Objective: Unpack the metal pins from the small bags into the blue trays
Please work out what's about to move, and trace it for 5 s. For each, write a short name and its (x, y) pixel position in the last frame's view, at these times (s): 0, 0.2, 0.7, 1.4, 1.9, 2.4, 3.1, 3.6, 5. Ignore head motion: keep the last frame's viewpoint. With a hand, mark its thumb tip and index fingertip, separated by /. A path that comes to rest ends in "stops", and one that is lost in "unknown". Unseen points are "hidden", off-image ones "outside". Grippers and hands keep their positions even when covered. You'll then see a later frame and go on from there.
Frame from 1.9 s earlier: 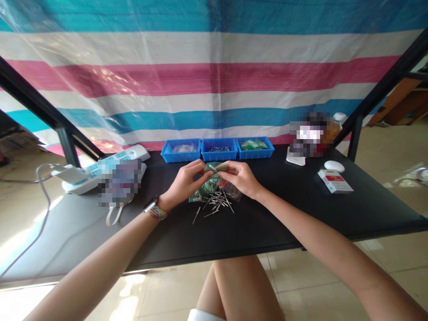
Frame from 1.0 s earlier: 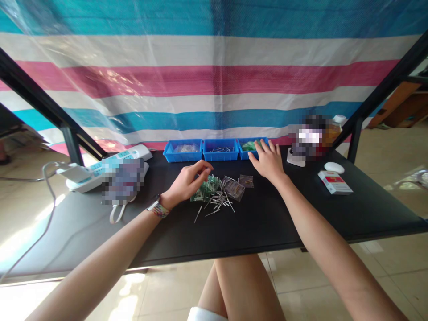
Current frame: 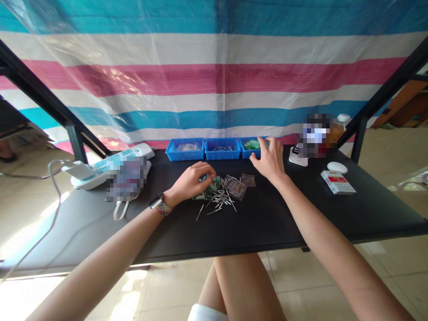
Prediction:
small clear bag: (248, 180) (248, 180) (246, 175) (222, 171) (219, 167) (185, 147) stops
small clear bag: (236, 187) (236, 187) (236, 187) (236, 187) (236, 187) (235, 188) (236, 185) (229, 175) (217, 170)
left hand: (214, 177)/(215, 179) (213, 177)/(215, 178) (214, 177)/(218, 174) (217, 174)/(218, 173) (213, 169)/(215, 169) (184, 148)/(182, 143) (186, 153)/(186, 143) (213, 174)/(218, 160) (216, 172)/(214, 174)
right hand: (254, 153)/(257, 140) (246, 162)/(245, 161) (242, 172)/(245, 170) (222, 173)/(222, 173) (225, 166)/(223, 166) (236, 194)/(235, 183) (240, 192)/(232, 181) (228, 173)/(227, 166) (221, 173)/(224, 174)

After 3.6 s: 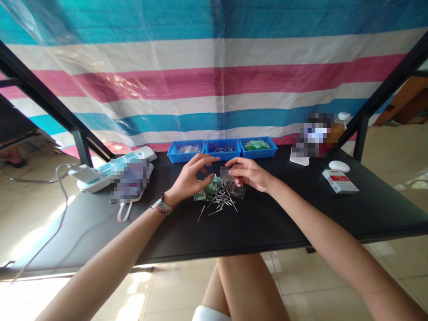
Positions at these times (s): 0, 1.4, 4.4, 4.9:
small clear bag: (229, 176) (217, 170) (191, 148) (191, 148)
left hand: (213, 174)/(218, 161) (217, 173)/(215, 175) (191, 159)/(189, 150) (187, 159)/(186, 154)
right hand: (228, 173)/(227, 167) (221, 174)/(224, 174) (242, 176)/(241, 176) (240, 176)/(239, 177)

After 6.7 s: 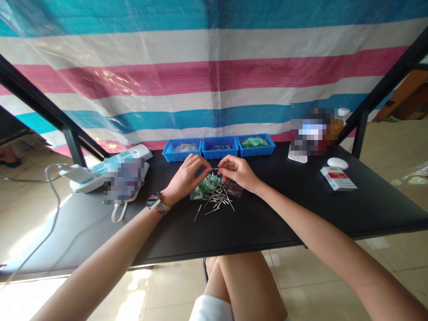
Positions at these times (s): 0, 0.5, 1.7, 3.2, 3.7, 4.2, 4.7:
small green bag: (211, 183) (211, 183) (211, 183) (213, 170) (212, 165) (260, 136) (251, 142)
left hand: (211, 170)/(210, 170) (209, 171)/(210, 170) (209, 178)/(214, 174) (208, 171)/(216, 165) (212, 170)/(204, 181) (206, 165)/(208, 178) (206, 165)/(207, 178)
right hand: (217, 172)/(221, 168) (217, 167)/(221, 170) (237, 150)/(233, 143) (216, 168)/(214, 158) (214, 173)/(218, 172) (266, 137)/(264, 131) (254, 146)/(260, 138)

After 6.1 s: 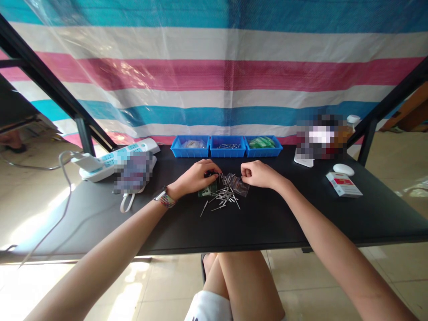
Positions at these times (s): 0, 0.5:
metal pin: (245, 177) (227, 171)
right hand: (245, 179)/(246, 179) (232, 172)/(236, 169)

